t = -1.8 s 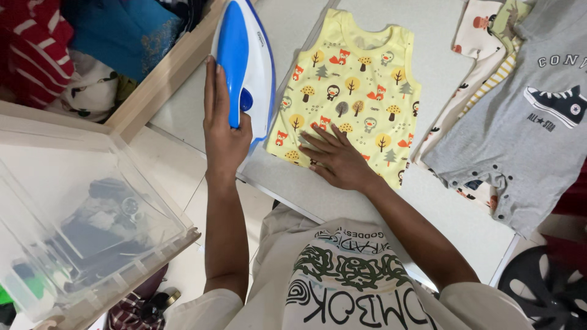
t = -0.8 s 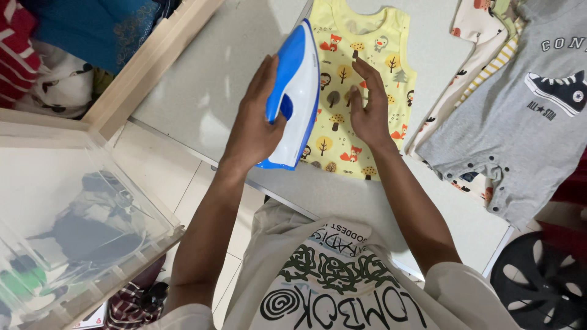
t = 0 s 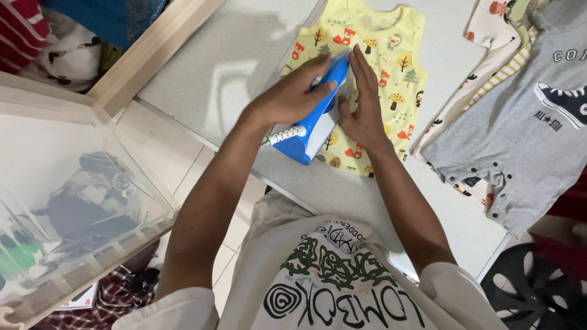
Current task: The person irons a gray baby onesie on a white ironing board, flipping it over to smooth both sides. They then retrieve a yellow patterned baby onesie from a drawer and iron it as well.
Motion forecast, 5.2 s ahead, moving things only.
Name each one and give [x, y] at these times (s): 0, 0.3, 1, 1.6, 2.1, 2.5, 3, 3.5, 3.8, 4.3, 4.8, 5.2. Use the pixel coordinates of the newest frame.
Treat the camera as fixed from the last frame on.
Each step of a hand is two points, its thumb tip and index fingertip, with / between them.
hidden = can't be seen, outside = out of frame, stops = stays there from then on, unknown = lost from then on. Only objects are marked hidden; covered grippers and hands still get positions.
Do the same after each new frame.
blue and white clothes iron: [316, 112] [314, 113] [321, 103] [311, 103] [311, 105] [292, 111] [290, 95] [283, 118] [303, 100] [312, 100] [303, 113] [312, 93]
left hand: [331, 85]/[328, 51] [274, 100]/[271, 77] [265, 123]/[262, 123] [330, 124]/[324, 67] [309, 114]/[320, 55] [284, 121]/[293, 66] [283, 104]/[292, 49] [274, 131]/[284, 77] [300, 112]/[309, 58] [307, 110]/[319, 57] [299, 125]/[306, 74] [309, 99]/[319, 48]
right hand: [346, 101]/[348, 55] [336, 99]/[331, 69] [340, 87]/[336, 64] [339, 120]/[348, 78] [329, 145]/[335, 113] [330, 147]/[333, 114] [330, 151]/[335, 115] [329, 151]/[337, 114] [329, 152]/[338, 116] [327, 154]/[336, 114] stops

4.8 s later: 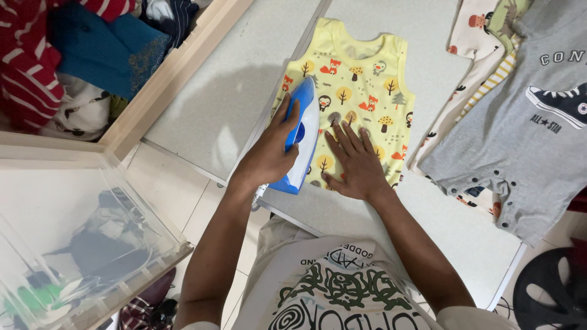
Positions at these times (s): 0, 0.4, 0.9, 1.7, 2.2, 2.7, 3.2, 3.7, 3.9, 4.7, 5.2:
blue and white clothes iron: [296, 136] [304, 115] [297, 136] [324, 91] [333, 74] [328, 80] [307, 120] [279, 125] [282, 120] [288, 136] [307, 130]
left hand: [293, 148]/[296, 100] [301, 122]/[305, 75] [292, 148]/[298, 101] [316, 97]/[324, 48] [326, 75]/[333, 27] [321, 82]/[330, 35] [300, 132]/[311, 87] [274, 135]/[281, 94] [273, 129]/[279, 89] [284, 145]/[290, 108] [306, 137]/[309, 98]
right hand: [323, 175]/[330, 133] [324, 175]/[329, 134] [324, 176]/[329, 134] [322, 180]/[336, 132] [322, 179]/[337, 132] [324, 180]/[337, 133] [331, 165]/[343, 131] [328, 165]/[342, 131] [328, 166]/[341, 132] stops

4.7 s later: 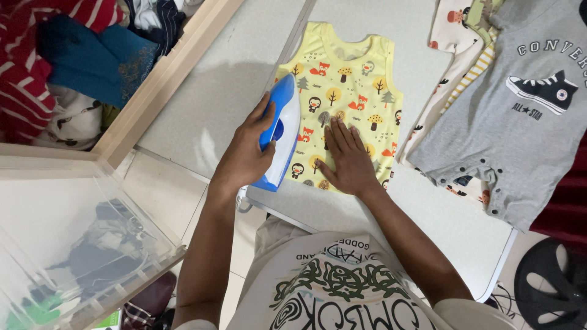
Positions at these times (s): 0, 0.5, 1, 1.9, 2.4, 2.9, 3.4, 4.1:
blue and white clothes iron: [276, 133] [295, 127] [287, 141] [306, 123] [317, 104] [318, 128] [331, 119] [334, 138]
left hand: [272, 142]/[276, 105] [294, 133]/[295, 95] [286, 149]/[285, 110] [284, 110]/[290, 83] [277, 125]/[286, 108] [281, 126]/[288, 109] [285, 128]/[291, 111] [304, 116]/[309, 96]
right hand: [317, 162]/[329, 127] [315, 165]/[329, 127] [315, 167]/[328, 128] [301, 121]/[327, 85] [313, 105]/[329, 51] [316, 134]/[329, 81] [329, 124]/[345, 71] [333, 148]/[347, 96]

